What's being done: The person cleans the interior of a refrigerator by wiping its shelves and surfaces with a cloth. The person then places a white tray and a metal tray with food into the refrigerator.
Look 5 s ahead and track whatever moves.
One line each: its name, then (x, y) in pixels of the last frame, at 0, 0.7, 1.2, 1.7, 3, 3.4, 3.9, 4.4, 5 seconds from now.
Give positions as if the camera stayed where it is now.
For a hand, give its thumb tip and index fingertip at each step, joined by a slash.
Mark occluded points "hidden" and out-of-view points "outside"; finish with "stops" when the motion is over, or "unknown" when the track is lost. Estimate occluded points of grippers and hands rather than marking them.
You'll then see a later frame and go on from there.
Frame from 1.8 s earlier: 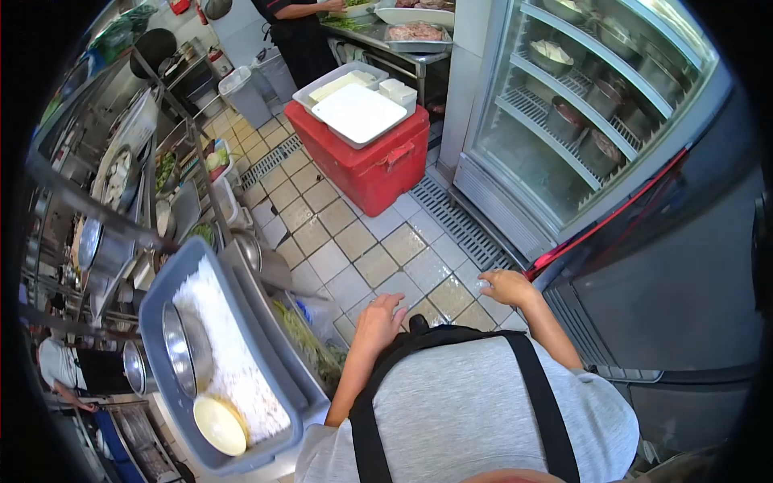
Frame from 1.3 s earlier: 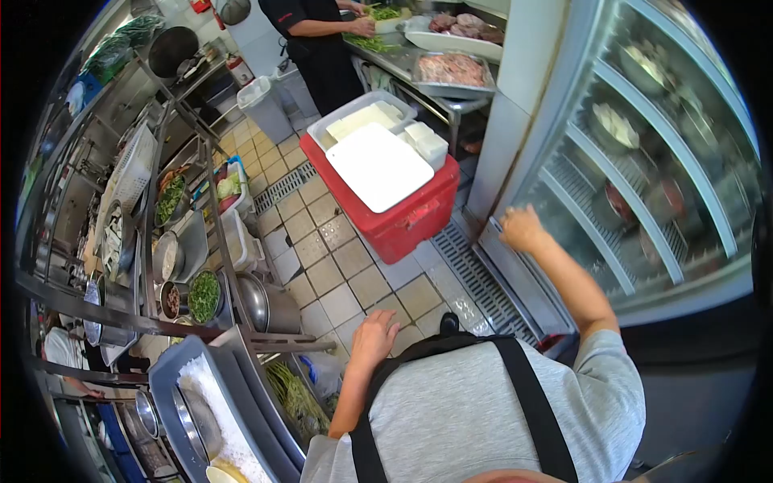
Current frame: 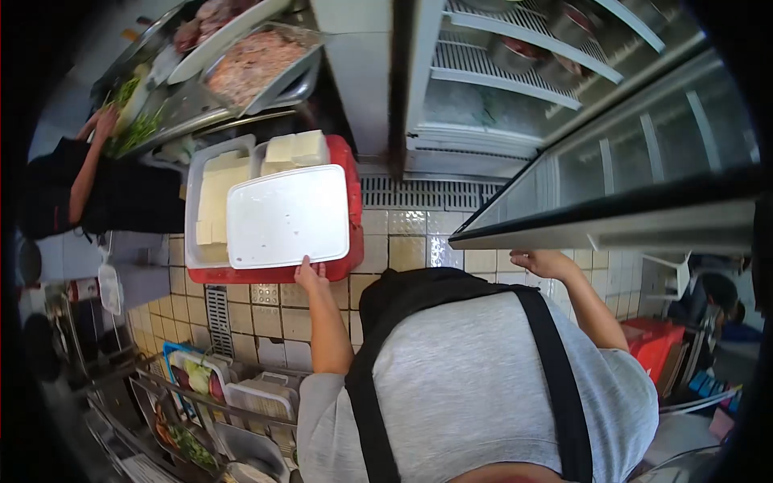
white plastic lid: (289, 217) (389, 220) (417, 176) (435, 166) (436, 159) (430, 159) (433, 163) (445, 163) (446, 167)
glass refrigerator door: (622, 163) (643, 134) stops
green cloth: (487, 116) (487, 116) (487, 116) (486, 118) (518, 95) (452, 50) (429, 69) (428, 122) (513, 115)
left hand: (306, 256)/(301, 260) (399, 272)/(389, 258) (425, 218)/(417, 209) (455, 202)/(448, 199) (450, 186)/(431, 198) (446, 188)/(431, 203) (446, 188)/(431, 202) (451, 182)/(430, 192) (433, 191)/(417, 196)
right hand: (513, 263)/(513, 253) (552, 306)/(568, 291) (544, 252)/(542, 250) (482, 90)/(484, 80) (515, 98)/(517, 90) (450, 54)/(455, 45) (428, 76)/(420, 66) (431, 121)/(423, 116) (519, 102)/(513, 99)

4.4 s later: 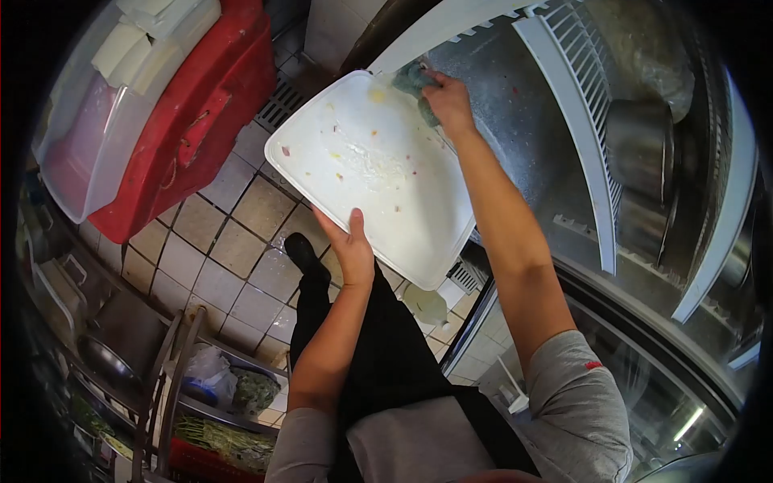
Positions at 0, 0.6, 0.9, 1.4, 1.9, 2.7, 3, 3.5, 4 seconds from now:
white plastic lid: (377, 175) (371, 187) (368, 160) (374, 164) (375, 167) (371, 164) (356, 169) (368, 157) (361, 158)
green cloth: (418, 87) (534, 190) (554, 173) (537, 49) (462, 53) (542, 172) (537, 196) (500, 83) (565, 90)
left hand: (359, 212)/(315, 198) (313, 211)/(285, 193) (346, 206)/(308, 201) (363, 218)/(329, 215) (364, 213)/(327, 209) (302, 188)/(306, 177) (318, 203)/(288, 194) (350, 204)/(321, 199) (348, 203)/(318, 199)
right hand: (425, 90)/(421, 73) (557, 186)/(553, 174) (559, 166)/(565, 164) (530, 57)/(545, 52) (452, 56)/(456, 39) (557, 158)/(554, 146) (551, 190)/(556, 187) (509, 89)/(517, 82) (554, 91)/(565, 85)

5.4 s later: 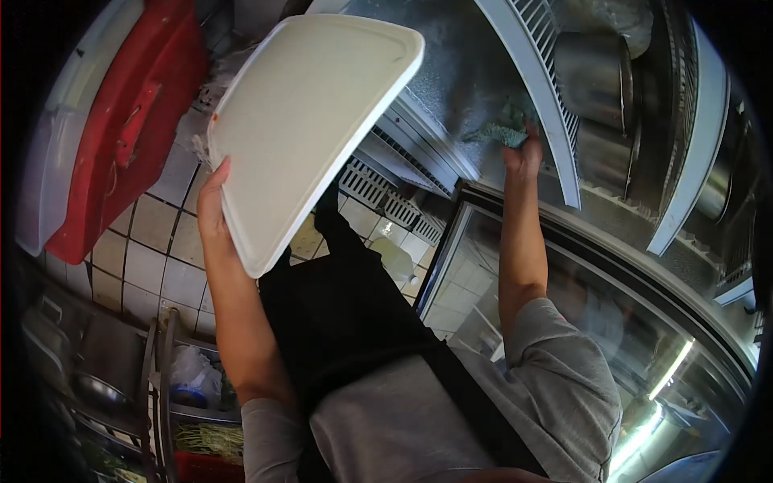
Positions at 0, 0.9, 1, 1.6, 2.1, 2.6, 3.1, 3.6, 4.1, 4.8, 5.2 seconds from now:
white plastic lid: (304, 127) (304, 120) (303, 117) (294, 116) (299, 122) (308, 134) (303, 136) (296, 118) (291, 116) (301, 120) (307, 124)
green cloth: (505, 127) (498, 123) (487, 128) outside (388, 8) (426, 53) (466, 120) (460, 54) outside outside (352, 32)
left hand: (236, 160)/(246, 150) (291, 168)/(262, 166) (290, 167)/(260, 167) (283, 171)/(254, 176) (287, 167)/(255, 170) (261, 169)/(240, 162) (247, 172)/(238, 161) (280, 165)/(251, 166) (277, 165)/(249, 167) (282, 165)/(251, 166) (287, 168)/(258, 161)
right hand: (527, 120)/(525, 107) (507, 116)/(511, 111) (488, 121)/(505, 117) outside (377, 11)/outside (463, 45)/(453, 31) (464, 114)/(486, 114) (494, 47)/(499, 43) outside outside (353, 22)/(356, 12)

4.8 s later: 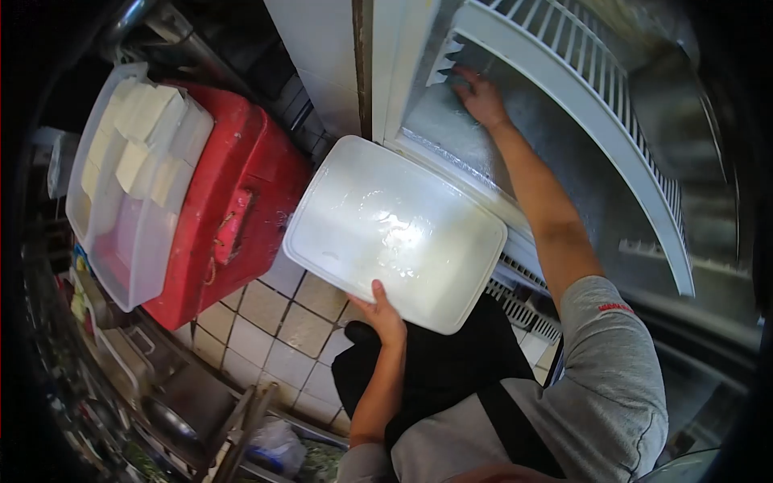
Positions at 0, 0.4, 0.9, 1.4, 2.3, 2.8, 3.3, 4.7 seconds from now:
white plastic lid: (395, 235) (400, 241) (350, 255) (392, 256) (402, 235) (396, 230) (391, 228) (366, 265)
green cloth: (457, 80) (426, 136) (591, 237) (509, 145) (515, 132) (520, 77) (521, 39) (584, 232)
left hand: (377, 283)/(348, 280) (381, 287)/(353, 277) (325, 298)/(344, 288) (351, 295)/(328, 282) (382, 288)/(350, 283) (379, 284)/(349, 280) (374, 284)/(348, 279) (323, 291)/(339, 282)
right hand: (454, 86)/(453, 69) (422, 125)/(424, 112) (621, 233)/(618, 222) (501, 160)/(511, 139) (534, 96)/(533, 89) (569, 90)/(576, 81) (517, 41)/(515, 28) (605, 237)/(610, 221)

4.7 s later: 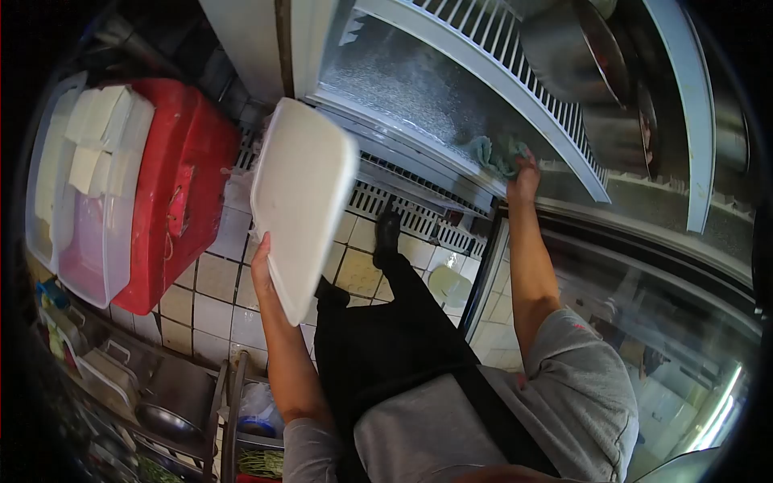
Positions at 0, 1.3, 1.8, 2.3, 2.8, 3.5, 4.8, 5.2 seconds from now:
white plastic lid: (302, 203) (305, 201) (310, 204) (318, 208) (315, 213) (322, 217) (308, 219) (307, 207)
green cloth: (498, 155) (427, 167) (509, 181) (501, 199) (511, 188) (495, 191) (365, 126) (426, 94)
left hand: (269, 232)/(282, 223) (271, 234)/(246, 225) (274, 239)/(252, 231) (283, 243)/(261, 233) (285, 247)/(261, 237) (292, 251)/(267, 240) (288, 253)/(260, 246) (291, 245)/(263, 239)
right hand: (517, 157)/(523, 144) (445, 170)/(452, 162) (495, 204)/(511, 187) (523, 193)/(525, 184) (518, 198)/(517, 195) (502, 197)/(503, 194) (357, 108)/(339, 109) (452, 84)/(457, 69)

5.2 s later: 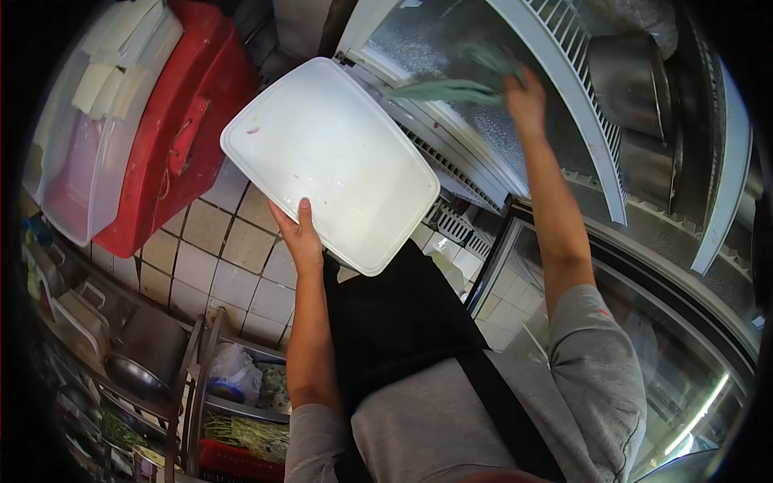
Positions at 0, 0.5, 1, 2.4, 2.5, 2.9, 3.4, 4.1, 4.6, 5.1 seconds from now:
white plastic lid: (330, 163) (362, 141) (363, 138) (352, 136) (352, 137) (358, 141) (359, 141) (356, 141) (356, 141) (348, 147)
green cloth: (477, 77) (475, 83) (529, 151) outside outside (398, 32) (529, 143) (500, 65) (398, 29) (379, 120)
left hand: (305, 201)/(273, 189) (346, 185)/(314, 179) (347, 182)/(319, 179) (339, 187)/(306, 187) (339, 186)/(307, 186) (343, 181)/(314, 176) (340, 187)/(318, 179) (338, 190)/(314, 181) (340, 188)/(315, 180) (334, 193)/(310, 182)
right hand: (506, 75)/(512, 63) (477, 77)/(498, 74) (527, 154)/(541, 151) outside outside (407, 42)/(395, 24) (540, 143)/(543, 131) (520, 56)/(526, 49) (400, 30)/(400, 18) (398, 121)/(379, 104)

